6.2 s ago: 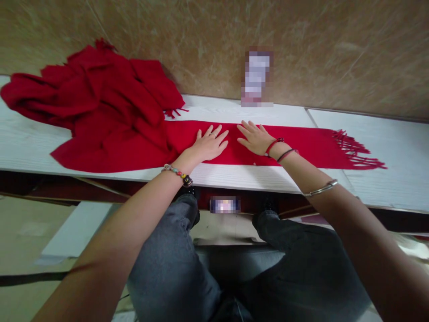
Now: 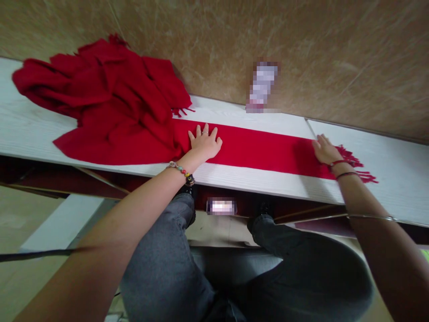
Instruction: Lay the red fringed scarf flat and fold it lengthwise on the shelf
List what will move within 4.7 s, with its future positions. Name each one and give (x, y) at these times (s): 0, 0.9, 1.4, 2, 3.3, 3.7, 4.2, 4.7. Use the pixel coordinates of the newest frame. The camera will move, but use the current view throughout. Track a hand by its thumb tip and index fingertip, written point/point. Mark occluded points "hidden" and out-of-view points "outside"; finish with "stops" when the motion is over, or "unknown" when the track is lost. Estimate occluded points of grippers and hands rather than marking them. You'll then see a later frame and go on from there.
left hand: (220, 137)/(215, 127) (222, 149)/(223, 143) (207, 153)/(215, 153) (209, 152)/(211, 152) (217, 151)/(220, 150) (220, 154)/(221, 155) stops

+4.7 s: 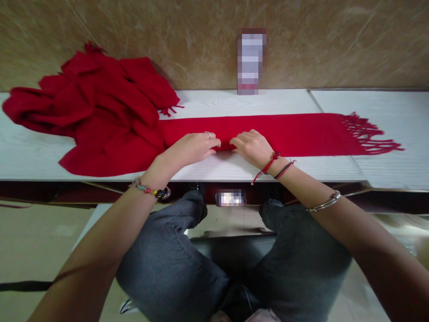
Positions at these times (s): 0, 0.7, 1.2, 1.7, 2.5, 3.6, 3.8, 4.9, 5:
red fringed scarf: (249, 129) (249, 131) (248, 137) stops
left hand: (215, 150)/(216, 149) (219, 153)/(222, 155) (216, 159)/(225, 159) (217, 168)/(225, 158) (218, 176)/(224, 160) (217, 179)/(225, 157) (217, 178)/(226, 157) (213, 147)/(215, 137) (212, 147)/(214, 136)
right hand: (231, 147)/(233, 147) (234, 152)/(237, 154) (223, 145)/(214, 137) (224, 136)/(218, 125) (215, 145)/(203, 139) (234, 151)/(224, 140) (262, 134)/(256, 124) (250, 150)/(245, 137) (257, 149)/(250, 136)

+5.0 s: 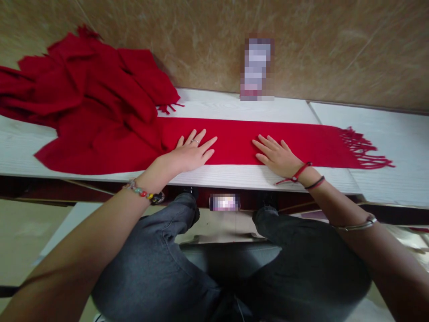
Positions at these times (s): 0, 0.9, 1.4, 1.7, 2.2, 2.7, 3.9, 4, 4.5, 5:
left hand: (212, 151)/(214, 139) (184, 156)/(198, 149) (184, 151)/(194, 152) (185, 154)/(196, 157) (184, 155)/(195, 159) (192, 152)/(198, 145) (199, 144)/(197, 131) (198, 143)/(196, 130) (198, 142)/(194, 130) (206, 149)/(210, 131)
right hand: (257, 156)/(251, 142) (223, 164)/(215, 155) (213, 160)/(209, 160) (213, 159)/(212, 162) (214, 161)/(209, 163) (215, 170)/(205, 160) (215, 147)/(209, 132) (214, 148)/(210, 134) (321, 137)/(316, 128) (254, 149)/(245, 141)

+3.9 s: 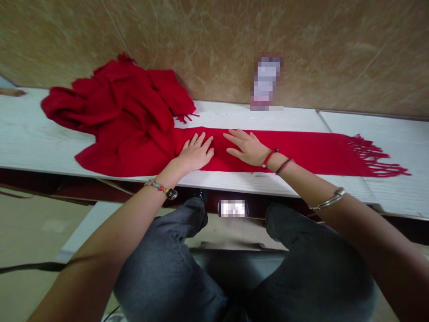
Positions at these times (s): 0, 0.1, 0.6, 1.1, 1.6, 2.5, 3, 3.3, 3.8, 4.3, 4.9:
left hand: (213, 149)/(210, 138) (212, 149)/(210, 137) (211, 147)/(208, 136) (219, 154)/(223, 138) (194, 165)/(206, 158) (198, 162)/(204, 166) (195, 164)/(204, 166) (195, 164)/(206, 167) (202, 166)/(208, 167) (205, 164)/(209, 170) (202, 170)/(207, 172)
right hand: (227, 152)/(222, 138) (227, 154)/(222, 140) (333, 145)/(327, 136) (265, 155)/(256, 147) (226, 170)/(218, 166) (227, 170)/(218, 166) (219, 156)/(209, 153) (211, 154)/(201, 148) (211, 149)/(205, 140) (213, 151)/(208, 140) (211, 151)/(201, 144)

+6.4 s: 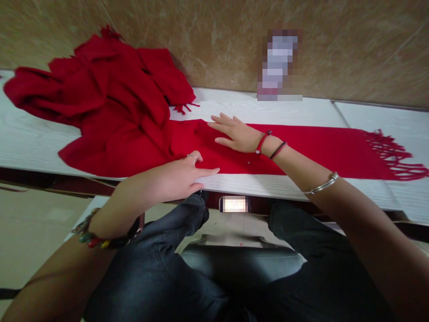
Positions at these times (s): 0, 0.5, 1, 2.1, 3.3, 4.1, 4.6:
left hand: (203, 180)/(215, 170) (212, 168)/(216, 165) (222, 162)/(222, 167) (234, 158)/(238, 155) (212, 175)/(233, 172) (224, 156)/(222, 139) (229, 161)/(224, 141)
right hand: (214, 143)/(205, 128) (238, 171)/(227, 167) (240, 151)/(227, 142) (238, 148)/(229, 139) (232, 159)/(221, 145) (241, 163)/(232, 146) (291, 136)/(288, 124)

